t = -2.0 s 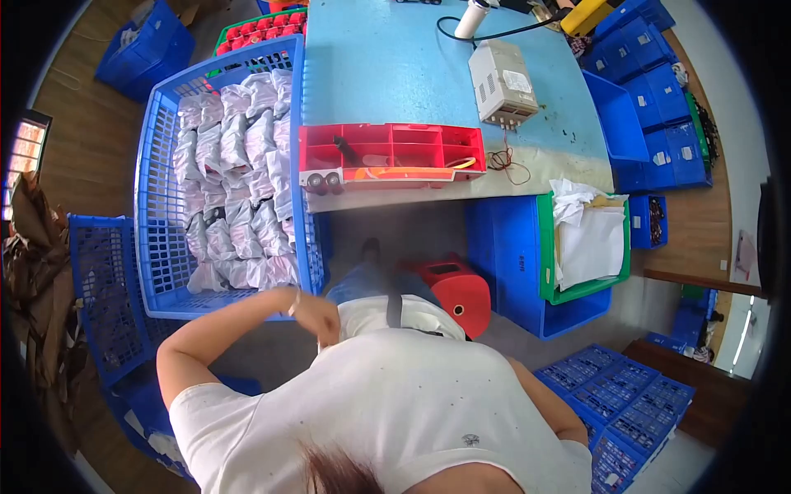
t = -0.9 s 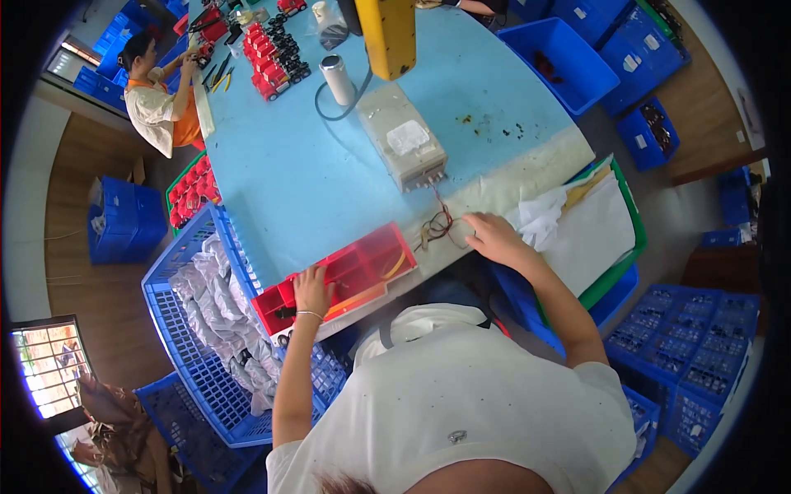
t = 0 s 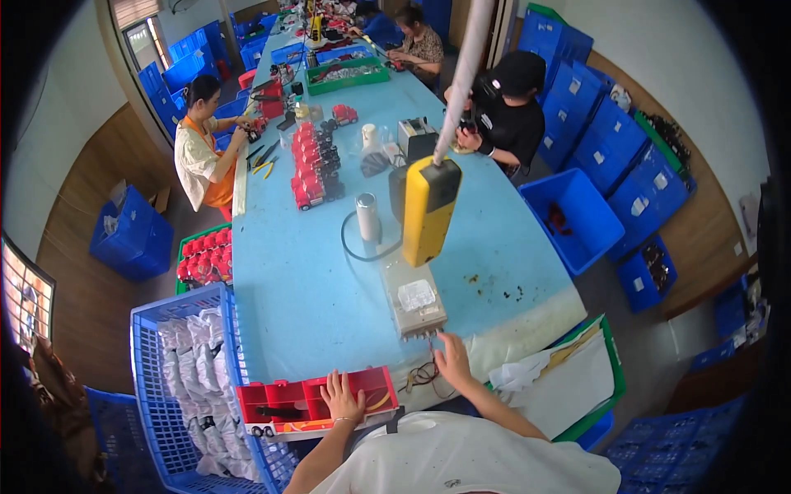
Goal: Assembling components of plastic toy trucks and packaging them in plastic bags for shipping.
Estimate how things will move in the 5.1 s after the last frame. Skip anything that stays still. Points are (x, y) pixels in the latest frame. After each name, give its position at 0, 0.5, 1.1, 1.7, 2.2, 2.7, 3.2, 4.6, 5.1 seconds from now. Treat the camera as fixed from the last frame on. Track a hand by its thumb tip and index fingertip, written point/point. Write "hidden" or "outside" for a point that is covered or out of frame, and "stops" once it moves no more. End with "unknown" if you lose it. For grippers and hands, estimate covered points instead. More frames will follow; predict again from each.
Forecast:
left hand: (361, 392)/(343, 374) (352, 380)/(326, 363) unknown
right hand: (438, 353)/(440, 337) (417, 382)/(412, 372) unknown

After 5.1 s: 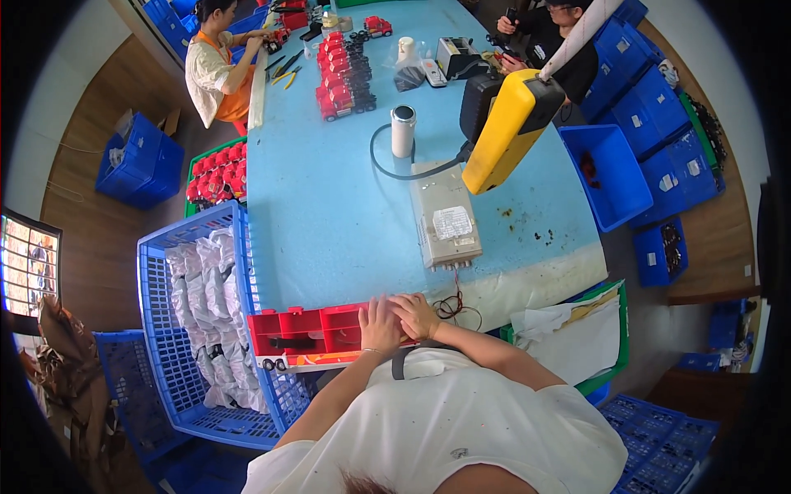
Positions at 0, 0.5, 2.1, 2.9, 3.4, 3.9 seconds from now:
right hand: (403, 323)/(390, 305) (403, 321)/(391, 305) (403, 319)/(393, 308) (404, 319)/(391, 300) (404, 317)/(393, 300) (414, 307)/(411, 286)

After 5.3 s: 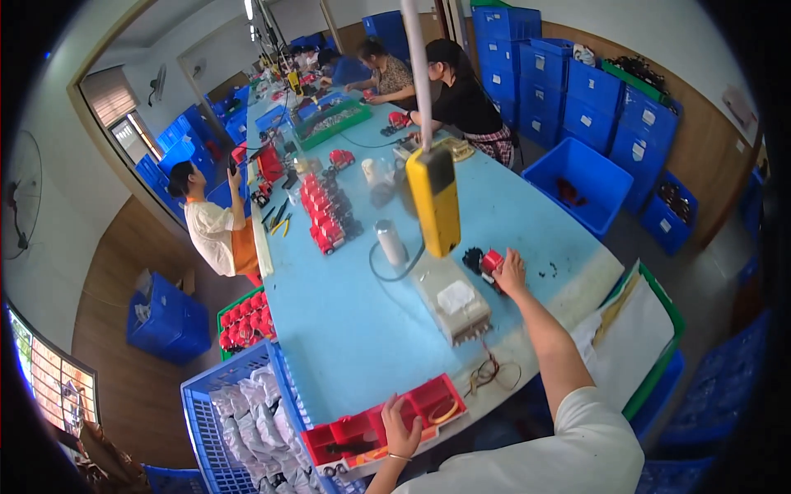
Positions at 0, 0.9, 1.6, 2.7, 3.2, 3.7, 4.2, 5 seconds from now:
red toy truck cab: (486, 266) (494, 416) (416, 442) (478, 422) (464, 409) (479, 412) (493, 405) (489, 389)
red and black test lead with plug: (491, 372) (491, 372) (498, 365) (501, 410) (486, 419) (485, 389) (483, 366) (485, 360)
left hand: (417, 417)/(402, 399) (480, 436)/(496, 397) (419, 457)/(422, 456) (443, 404)/(474, 398) (414, 411)/(455, 398) (438, 397)/(463, 382) (464, 376)/(442, 352) (455, 386)/(431, 361)
right hand: (494, 267)/(508, 245) (502, 433)/(499, 406) (472, 372)/(477, 367) (487, 415)/(492, 405) (519, 439)/(519, 426) (472, 446)/(464, 444) (494, 414)/(490, 408) (489, 411)/(483, 403)

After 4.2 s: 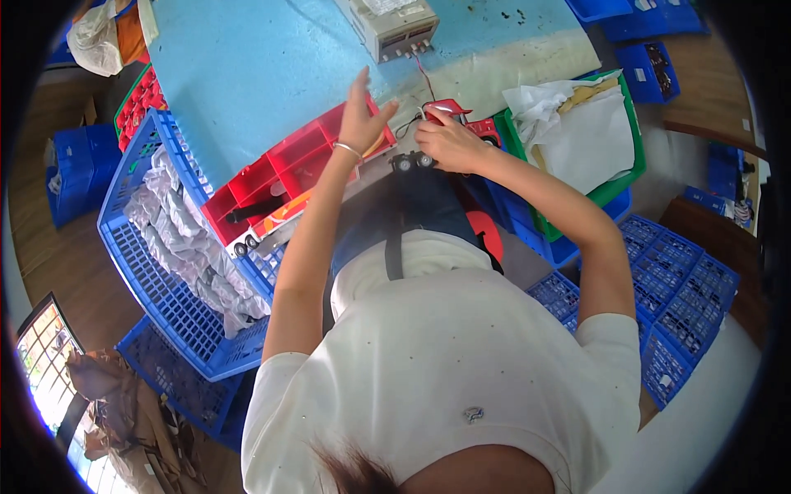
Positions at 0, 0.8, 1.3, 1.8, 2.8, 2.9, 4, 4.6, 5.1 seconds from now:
red toy truck cab: (447, 136) (435, 129) (426, 132) (432, 135) (402, 84) (393, 86) (397, 143) (400, 152) (438, 164)
red and black test lead with plug: (424, 89) (428, 79) (428, 79) (428, 79) (443, 88) (434, 87) hidden hidden hidden
left hand: (396, 100)/(365, 67) (381, 119)/(351, 85) (380, 119)/(350, 86) (379, 119)/(349, 85) (353, 135)/(407, 132) (351, 142)/(403, 132) (355, 195)/(312, 109) (405, 144)/(373, 52) (435, 191)/(419, 85)
right hand: (432, 161)/(427, 152) (424, 157)/(417, 146) (418, 158)/(411, 149) (423, 165)/(415, 152) (433, 148)/(419, 129) (425, 155)/(417, 134) (466, 113)/(411, 108) (452, 140)/(429, 100) (472, 190)/(496, 119)

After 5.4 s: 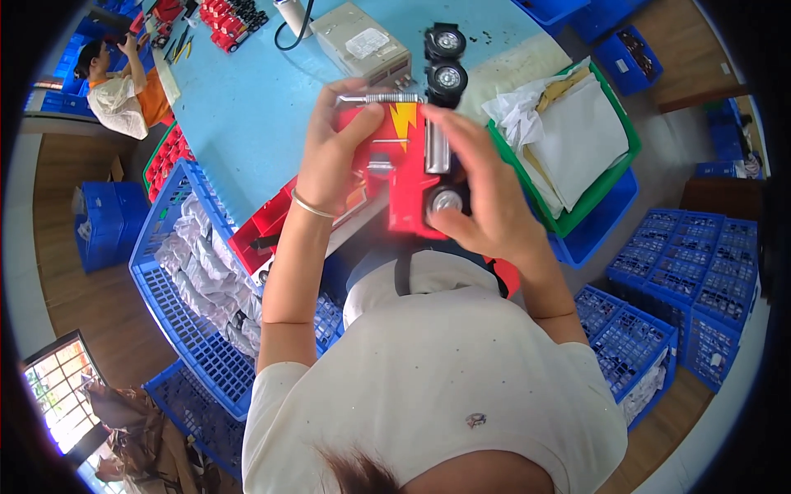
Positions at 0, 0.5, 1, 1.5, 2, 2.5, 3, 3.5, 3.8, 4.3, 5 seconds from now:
red toy truck cab: (408, 142) (449, 175) (553, 162) (536, 169) (536, 149) (535, 118) (529, 71) (285, 225) (205, 268) (299, 324) (310, 278)
white wrapping sheet: (581, 142) (581, 142) (581, 142) (567, 142) (532, 172) (518, 176) (522, 89) (287, 223) (207, 265) (298, 324) (310, 278)
left hand: (376, 100)/(363, 82) (416, 117)/(450, 126) (550, 147)/(549, 141) (533, 170)/(525, 157) (538, 162)/(533, 160) (531, 184)/(525, 178) (542, 124)/(503, 88) (288, 259)/(268, 235) (226, 297)/(230, 291) (301, 348)/(303, 356) (319, 289)/(324, 297)
right hand: (433, 196)/(439, 122) (531, 116)/(542, 110) (587, 108)/(596, 97) (579, 143)/(590, 132) (540, 201)/(537, 183) (546, 184)/(560, 169) (554, 130)/(515, 90) (309, 238)/(288, 215) (217, 291)/(209, 267) (284, 282)/(275, 287) (283, 274)/(283, 279)

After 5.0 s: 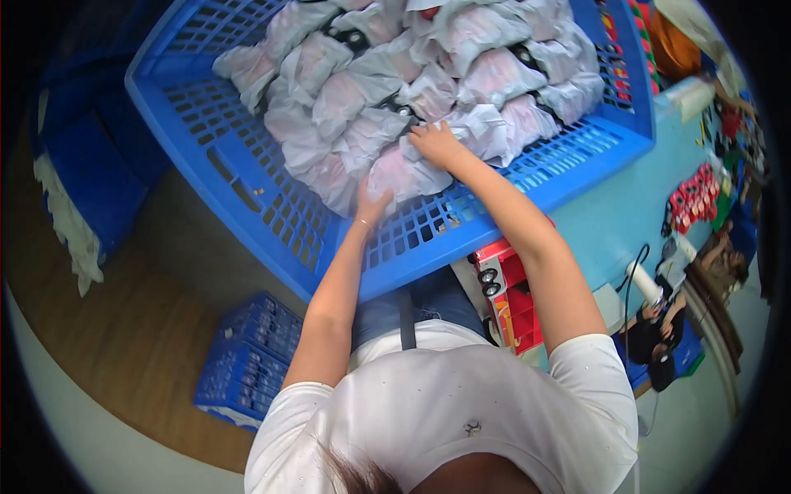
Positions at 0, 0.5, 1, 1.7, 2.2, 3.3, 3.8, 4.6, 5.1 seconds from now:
red toy truck cab: (405, 173) (357, 182) hidden hidden hidden hidden hidden hidden hidden
red toy truck cab: (576, 345) (576, 345) (581, 340) (523, 399) (540, 402) (558, 406) (555, 403) (517, 364) (505, 334)
red toy truck trailer: (513, 296) (513, 296) (537, 325) (558, 454) (558, 454) (558, 454) (558, 454) (558, 454) (556, 405)
red and black test lead with plug: (525, 343) (525, 343) (525, 343) (525, 343) (516, 323) (556, 427) (527, 416) (540, 350) (528, 341)
white wrapping sheet: (405, 173) (357, 182) hidden hidden hidden hidden hidden hidden hidden
left hand: (391, 191)/(370, 176) (354, 166)/(327, 148) (540, 286)/(555, 252) (516, 400)/(537, 403) (529, 407)/(537, 422) (569, 411)/(563, 404) (567, 412)/(570, 398) (541, 358)/(555, 342) (527, 321)/(551, 311)
right hand: (426, 152)/(415, 142) (565, 296)/(597, 293) (579, 343)/(579, 354) (519, 408)/(532, 407) (521, 300)/(516, 302) (554, 429)/(563, 431) (527, 439)/(531, 440) (499, 366)/(506, 365) (489, 336)/(499, 332)

